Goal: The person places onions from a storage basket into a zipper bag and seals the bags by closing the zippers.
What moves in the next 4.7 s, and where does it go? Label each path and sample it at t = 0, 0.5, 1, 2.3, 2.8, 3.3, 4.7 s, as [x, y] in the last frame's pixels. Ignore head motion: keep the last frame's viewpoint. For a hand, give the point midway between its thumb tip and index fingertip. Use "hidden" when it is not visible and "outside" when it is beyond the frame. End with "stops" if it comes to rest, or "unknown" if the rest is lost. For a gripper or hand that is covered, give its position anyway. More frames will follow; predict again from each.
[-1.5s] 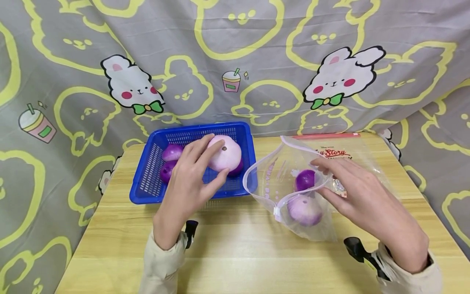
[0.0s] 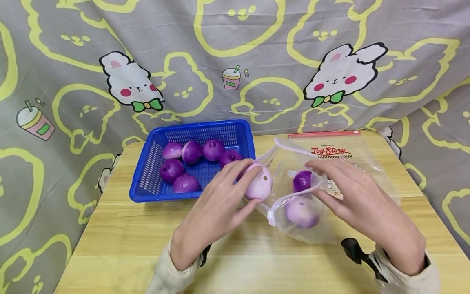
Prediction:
pale lilac onion: [257, 181] [259, 185] [295, 195] stops
left hand: [263, 185] [260, 187] [256, 187] [220, 179] [190, 173] [189, 178] [191, 172]

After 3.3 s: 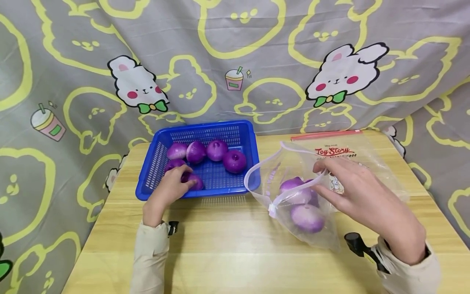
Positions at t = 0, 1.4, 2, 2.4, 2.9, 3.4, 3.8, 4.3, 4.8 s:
purple onion: [193, 182] [193, 175] [195, 171] [193, 168] [197, 168] [206, 169] [221, 169] [251, 161] [269, 172]
left hand: [194, 177] [195, 171] [197, 168] [197, 166] [199, 166] [207, 168] [222, 171] [250, 168] [274, 178]
right hand: [316, 182] [314, 183] [314, 182] [313, 182] [314, 182] [314, 183] [314, 183] [313, 183] [302, 184]

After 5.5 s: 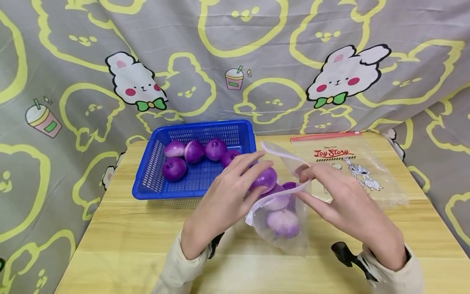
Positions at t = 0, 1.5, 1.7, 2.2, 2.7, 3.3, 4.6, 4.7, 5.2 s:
translucent zipper bag with white slider: [283, 198] [286, 181] [290, 184] [290, 187] [296, 185] [315, 177] [304, 194] stops
purple onion: [262, 178] [310, 172] stops
left hand: [271, 177] [262, 191] [264, 197] [263, 191] [237, 166] [214, 157] [174, 162] [174, 163] [175, 169]
right hand: [300, 189] [321, 170] [320, 161] [319, 165] [328, 164] [360, 154] [324, 176] [322, 177] [322, 179]

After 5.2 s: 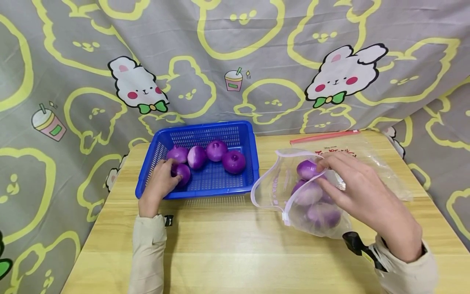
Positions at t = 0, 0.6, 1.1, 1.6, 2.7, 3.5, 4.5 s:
dark purple onion: [181, 174] [182, 176] [179, 172] [177, 169] [180, 164] [193, 162] [245, 171]
left hand: [177, 170] [180, 172] [178, 169] [176, 165] [182, 163] [196, 160] [248, 173]

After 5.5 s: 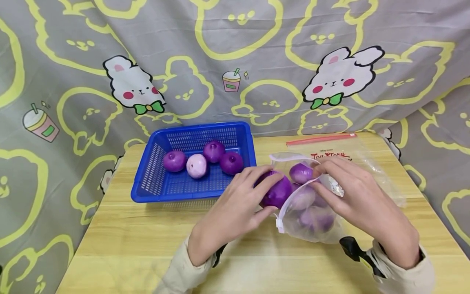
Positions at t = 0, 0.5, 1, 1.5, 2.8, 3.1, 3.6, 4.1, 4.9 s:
translucent zipper bag with white slider: [305, 198] [304, 199] [304, 198] [298, 197] [288, 196] stops
left hand: [282, 192] [279, 194] [277, 190] [275, 189] [224, 150] [217, 150] [212, 151] [208, 155] [204, 163]

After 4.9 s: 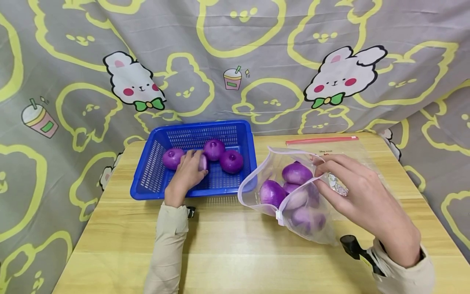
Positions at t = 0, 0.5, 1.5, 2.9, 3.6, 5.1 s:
translucent zipper bag with white slider: [291, 194] [290, 194] [291, 195] [292, 195] [291, 195] [298, 203]
purple and white onion: [200, 163] [199, 163] [201, 160] [208, 155] [215, 156] [275, 183]
left hand: [204, 161] [203, 163] [205, 159] [213, 153] [220, 155] [273, 188]
right hand: [318, 180] [318, 179] [318, 180] [318, 180] [317, 180] [307, 187]

